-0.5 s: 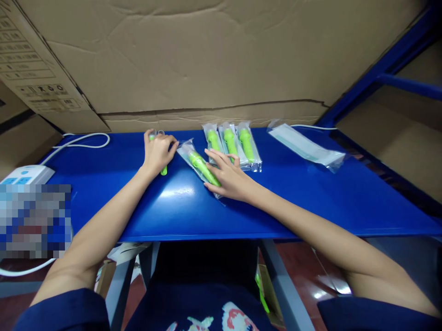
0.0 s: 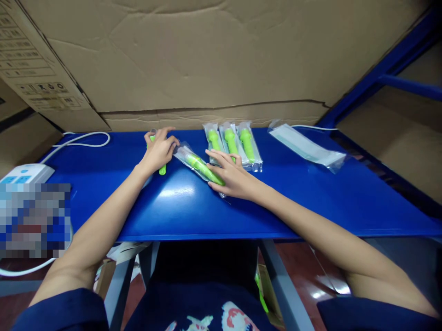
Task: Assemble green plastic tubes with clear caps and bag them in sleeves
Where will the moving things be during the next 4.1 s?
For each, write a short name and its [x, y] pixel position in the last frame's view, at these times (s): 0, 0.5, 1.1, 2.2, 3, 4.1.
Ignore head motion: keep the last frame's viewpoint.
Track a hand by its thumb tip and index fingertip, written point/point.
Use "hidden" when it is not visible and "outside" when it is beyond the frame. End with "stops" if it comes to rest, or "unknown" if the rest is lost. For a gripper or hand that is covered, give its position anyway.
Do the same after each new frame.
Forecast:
green plastic tube: [200, 166] [200, 167] [153, 129] [180, 153] [169, 159] [169, 159]
green plastic tube: [215, 143] [215, 143] [215, 143] [215, 143] [215, 162] [211, 165]
clear plastic sleeve: [200, 168] [200, 168] [204, 159] [304, 148] stops
clear plastic sleeve: [215, 145] [215, 145] [215, 145] [215, 145] [217, 167] [216, 171]
left hand: [174, 146]/[180, 148] [173, 165]/[178, 159] [120, 106]/[140, 113] [186, 154]/[183, 129] [194, 153]/[192, 149] [186, 147]/[190, 146]
right hand: [210, 181]/[204, 169] [213, 173]/[207, 168] [217, 164]/[213, 169] [248, 137]/[245, 133] [213, 172]/[215, 160] [217, 173]/[210, 161]

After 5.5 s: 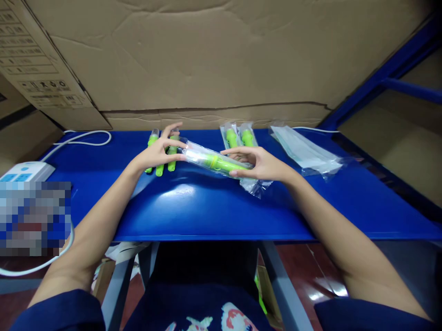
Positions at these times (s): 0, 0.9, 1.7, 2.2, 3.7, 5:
green plastic tube: [215, 163] [179, 156] [189, 155] [182, 161] stops
green plastic tube: [232, 141] [232, 141] [232, 141] [224, 151] [224, 156] [196, 164]
clear plastic sleeve: [222, 165] [297, 142] [302, 148] [302, 148] [302, 148] hidden
clear plastic sleeve: [232, 143] [232, 143] [232, 143] [225, 155] [232, 160] [294, 143]
left hand: [188, 159]/[188, 151] [174, 128]/[167, 126] [192, 153]/[199, 148] [191, 149]/[196, 149] [187, 152]/[186, 149] [202, 140]/[197, 130]
right hand: [228, 176]/[217, 156] [301, 143]/[317, 132] [242, 142]/[246, 141] [226, 161]/[224, 151] [241, 169]/[230, 153] [284, 134]/[297, 126]

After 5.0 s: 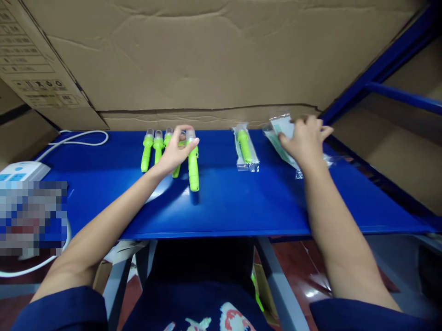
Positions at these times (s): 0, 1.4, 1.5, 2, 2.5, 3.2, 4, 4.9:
green plastic tube: [193, 162] [182, 155] stops
green plastic tube: [244, 145] [225, 153] [225, 153] [224, 152] [222, 157] [194, 120] [165, 125] [213, 115]
clear plastic sleeve: [246, 148] [227, 155] [226, 155] [222, 153] [223, 159] [254, 129] [288, 145] [293, 146]
clear plastic cap: hidden hidden hidden hidden [193, 158] [155, 116] [135, 125] [181, 132]
small yellow-green ring: hidden hidden hidden hidden hidden [178, 118] [152, 125] [201, 122]
left hand: [198, 140]/[193, 130] [194, 148]/[192, 147] [195, 154]/[192, 150] [176, 138]/[173, 137] [185, 159]/[186, 156] [146, 109]/[162, 115] [120, 120]/[138, 116] [168, 135]/[163, 126]
right hand: [277, 134]/[289, 127] [232, 165]/[225, 153] [231, 165]/[224, 154] [232, 163]/[224, 151] [233, 166]/[225, 154] [266, 145]/[262, 130] [290, 141]/[293, 137] [221, 92]/[216, 104]

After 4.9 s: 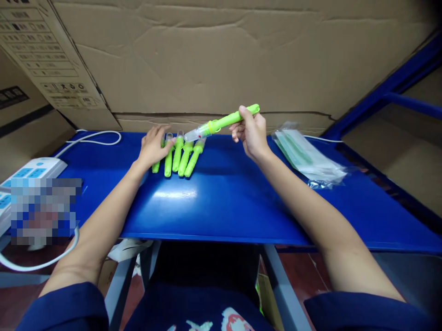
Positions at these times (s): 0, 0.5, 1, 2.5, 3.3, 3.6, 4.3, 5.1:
green plastic tube: [157, 162] [171, 148] [202, 148] [220, 158] stops
green plastic tube: [168, 158] [182, 154] [212, 149] [231, 156] stops
green plastic tube: [178, 154] [196, 150] [225, 146] [241, 152] stops
green plastic tube: [186, 155] [200, 157] [230, 156] [249, 160] stops
green plastic tube: [195, 156] [214, 158] [244, 159] [283, 182] stops
green plastic tube: [227, 120] [238, 117] [251, 108] [220, 139] [231, 122] [230, 124] [232, 124] [228, 127]
clear plastic cap: [193, 135] [205, 131] [214, 123] [193, 148] [179, 143] [178, 131] [188, 121] hidden
small yellow-green ring: [213, 127] [223, 123] [232, 115] [205, 145] [216, 122] [214, 126] [216, 127] [212, 131]
clear plastic cap: [202, 140] [214, 142] [241, 142] hidden hidden hidden [293, 158] [293, 158]
left hand: [179, 138]/[174, 129] [209, 168]/[201, 145] [243, 171]/[234, 147] [205, 147]/[197, 158] [187, 135]/[182, 142] [186, 134]/[180, 132] [195, 127]/[188, 118] [178, 126]/[171, 114]
right hand: [236, 98]/[229, 109] [250, 97]/[246, 109] [256, 86]/[247, 96] [228, 124]/[228, 140] [240, 118]/[243, 117] [237, 121]/[242, 119] [239, 121]/[244, 119] [235, 120]/[240, 122]

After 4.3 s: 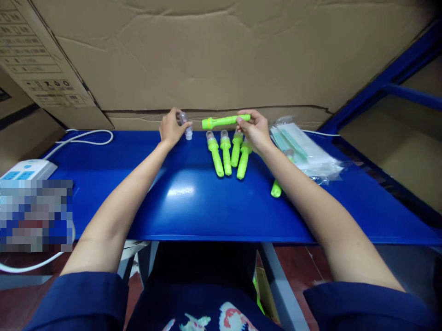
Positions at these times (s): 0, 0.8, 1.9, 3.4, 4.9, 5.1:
green plastic tube: [227, 120] [219, 124] [212, 136] [192, 148] [265, 132] [264, 136]
clear plastic cap: [182, 118] hidden [152, 128] stops
small yellow-green ring: [210, 123] [206, 128] [201, 142] [180, 136] [176, 143] [176, 144]
left hand: [190, 124]/[182, 114] [172, 124]/[164, 111] [206, 147]/[198, 143] [179, 139]/[175, 144] [171, 147]/[171, 150] [172, 147]/[171, 150]
right hand: [233, 117]/[239, 114] [230, 116]/[235, 117] [226, 119]/[231, 127] [198, 153]/[213, 151] [273, 128]/[277, 126] [265, 138]/[273, 132]

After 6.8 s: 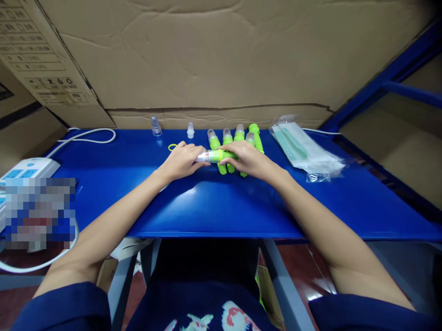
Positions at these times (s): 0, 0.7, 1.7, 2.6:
green plastic tube: [224, 156] [225, 147] [241, 127] [252, 119]
clear plastic cap: [204, 157] [195, 154] [196, 150] [174, 128]
left hand: [208, 162]/[203, 155] [206, 156]/[196, 161] [205, 154]/[195, 159] [178, 131]/[174, 126]
right hand: [219, 161]/[214, 152] [242, 128]/[244, 142] [246, 115]/[250, 110] [266, 112]/[269, 105]

